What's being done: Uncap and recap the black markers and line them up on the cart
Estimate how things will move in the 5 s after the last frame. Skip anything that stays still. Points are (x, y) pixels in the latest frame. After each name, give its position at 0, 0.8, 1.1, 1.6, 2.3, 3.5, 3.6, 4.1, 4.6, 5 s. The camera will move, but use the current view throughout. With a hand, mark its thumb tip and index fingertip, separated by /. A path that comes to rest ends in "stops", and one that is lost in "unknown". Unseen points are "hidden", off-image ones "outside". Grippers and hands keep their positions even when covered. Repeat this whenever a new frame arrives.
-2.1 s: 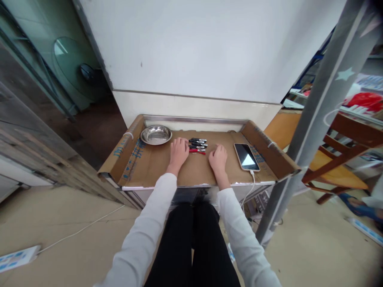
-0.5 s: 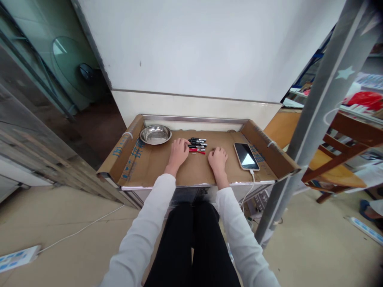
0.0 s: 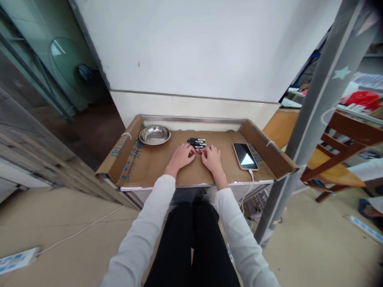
red marker: (197, 151) (197, 151) (196, 151) (196, 152) (197, 153) (185, 141) (180, 143) (177, 145) (171, 147) (171, 147)
left hand: (194, 155)/(194, 154) (195, 152)/(196, 150) (195, 150)/(195, 150) (198, 151)/(196, 149) (197, 154)/(198, 148) (186, 144)/(187, 140) (182, 144)/(183, 142) (178, 147)/(181, 143) (191, 151)/(193, 148) (193, 151)/(194, 151)
right hand: (204, 153)/(203, 152) (201, 152)/(199, 151) (200, 152)/(197, 151) (198, 154)/(194, 152) (211, 150)/(208, 150) (202, 154)/(200, 141) (204, 153)/(200, 147) (206, 153)/(203, 149) stops

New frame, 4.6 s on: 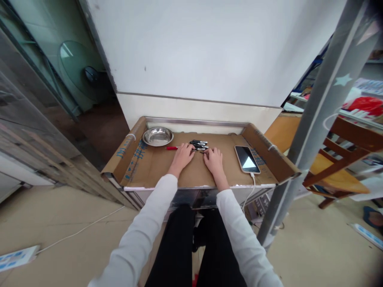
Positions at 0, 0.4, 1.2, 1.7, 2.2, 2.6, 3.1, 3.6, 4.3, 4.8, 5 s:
black marker: (198, 150) (198, 150) (199, 151) (198, 149) (199, 150) (198, 149) (196, 152) (197, 151) (181, 150) (177, 150) (174, 150)
left hand: (193, 152)/(194, 150) (195, 153)/(196, 153) (196, 154)/(198, 154) (197, 153)/(199, 151) (198, 152)/(198, 153) (195, 152)/(197, 149) (197, 154)/(197, 153) (197, 153)/(198, 151) (183, 152)/(183, 150) (178, 151)/(180, 149) (176, 150)/(180, 147)

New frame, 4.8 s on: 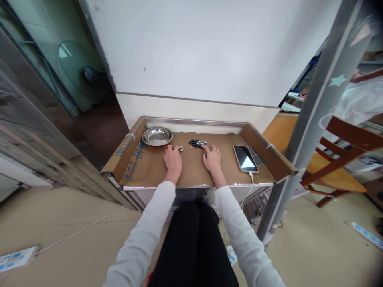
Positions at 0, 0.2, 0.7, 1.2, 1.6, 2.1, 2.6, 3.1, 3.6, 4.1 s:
black marker: (198, 146) (198, 146) (199, 146) (198, 148) (198, 148) (198, 149) (199, 148) (198, 151) (193, 149) (173, 151)
left hand: (177, 151)/(179, 149) (175, 150)/(179, 146) (191, 149)/(194, 146) (197, 150)/(200, 148) (199, 150)/(202, 149) (199, 149)/(198, 148) (199, 151)/(201, 147) (201, 152)/(201, 150) (197, 148)/(196, 147) (180, 151)/(182, 150)

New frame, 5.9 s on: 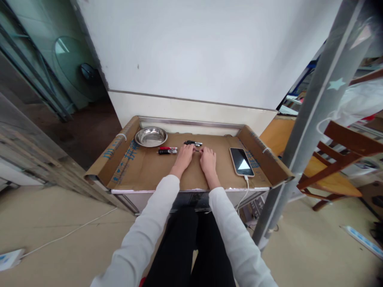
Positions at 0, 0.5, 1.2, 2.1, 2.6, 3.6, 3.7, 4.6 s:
black marker: (193, 143) (193, 143) (193, 145) (192, 150) (168, 155) (160, 156) stops
left hand: (194, 151)/(196, 151) (196, 150)/(199, 151) (189, 151)/(195, 144) (193, 152)/(194, 151) (172, 159)/(173, 156) (191, 161)/(191, 162) (192, 157)/(192, 158) (192, 149)/(192, 149)
right hand: (202, 152)/(201, 152) (203, 151)/(201, 151) (202, 153)/(200, 152) (202, 151)/(200, 148) (202, 154)/(201, 145) (202, 152)/(203, 151) (202, 152)/(202, 152) (194, 152)/(192, 151)

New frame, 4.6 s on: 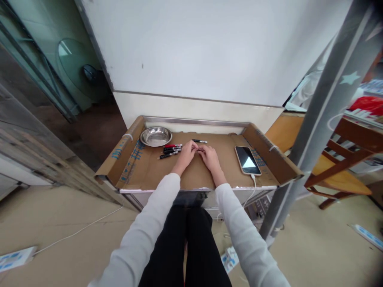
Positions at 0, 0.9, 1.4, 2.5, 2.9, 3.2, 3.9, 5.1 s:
black marker: (200, 141) (201, 142) (201, 148) (185, 152) (175, 159) (173, 159) (173, 159) (199, 141)
left hand: (197, 148)/(197, 148) (199, 149)/(202, 141) (203, 150)/(202, 148) (188, 155)/(187, 153) (175, 161)/(176, 153) (194, 165)/(198, 163) (191, 164)/(195, 163) (200, 145)/(200, 136)
right hand: (200, 151)/(198, 150) (210, 149)/(208, 148) (215, 148)/(212, 148) (207, 154)/(208, 139) (207, 153)/(207, 142) (207, 153)/(204, 145) (206, 153)/(202, 149) (203, 146)/(201, 144)

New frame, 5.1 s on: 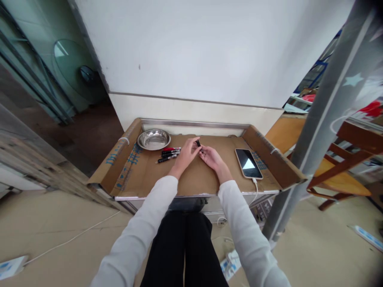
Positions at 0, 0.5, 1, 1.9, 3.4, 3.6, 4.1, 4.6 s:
black marker: (167, 159) (167, 159) (167, 159) (167, 159) (167, 159) (166, 161) (184, 157) (193, 154)
left hand: (200, 148)/(199, 139) (199, 147)/(202, 139) (193, 143)/(194, 137) (191, 150)/(194, 149) (190, 148)/(190, 149) (179, 151)/(181, 150) (186, 157)/(189, 153) (194, 155)/(196, 156)
right hand: (203, 149)/(201, 147) (203, 149)/(201, 146) (205, 147)/(204, 143) (198, 154)/(190, 152) (203, 152)/(198, 150) (203, 152)/(198, 149) (203, 151)/(198, 147) (196, 153)/(195, 155)

